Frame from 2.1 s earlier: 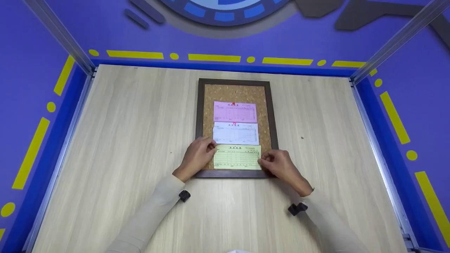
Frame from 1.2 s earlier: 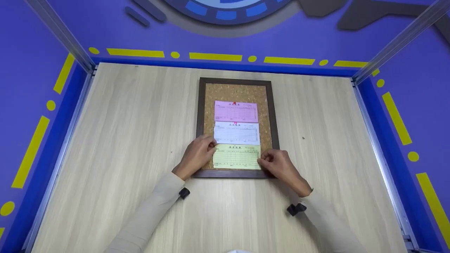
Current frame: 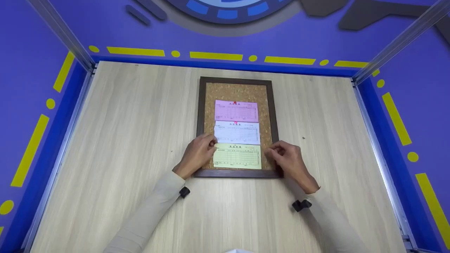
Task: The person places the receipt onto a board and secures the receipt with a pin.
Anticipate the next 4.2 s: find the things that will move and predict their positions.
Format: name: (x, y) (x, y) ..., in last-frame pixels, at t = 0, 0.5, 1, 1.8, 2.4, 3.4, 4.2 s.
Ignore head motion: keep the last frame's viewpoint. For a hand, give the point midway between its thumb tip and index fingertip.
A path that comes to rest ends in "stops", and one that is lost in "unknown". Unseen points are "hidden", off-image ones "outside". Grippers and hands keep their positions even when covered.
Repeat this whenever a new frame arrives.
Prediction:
left hand: (219, 148) (219, 148) (219, 148) (221, 153) stops
right hand: (270, 153) (286, 144) (296, 140) (301, 141) (303, 141) stops

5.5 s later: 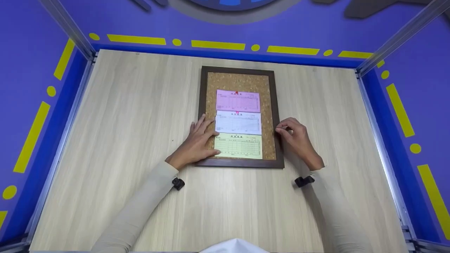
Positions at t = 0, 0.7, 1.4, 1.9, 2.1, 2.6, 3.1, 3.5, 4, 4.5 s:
small push pin: (276, 129) (266, 129) (259, 128) (252, 132) (249, 133) (243, 135) (239, 134) stops
right hand: (279, 132) (270, 131) (261, 132) (254, 135) (251, 136) (246, 138) stops

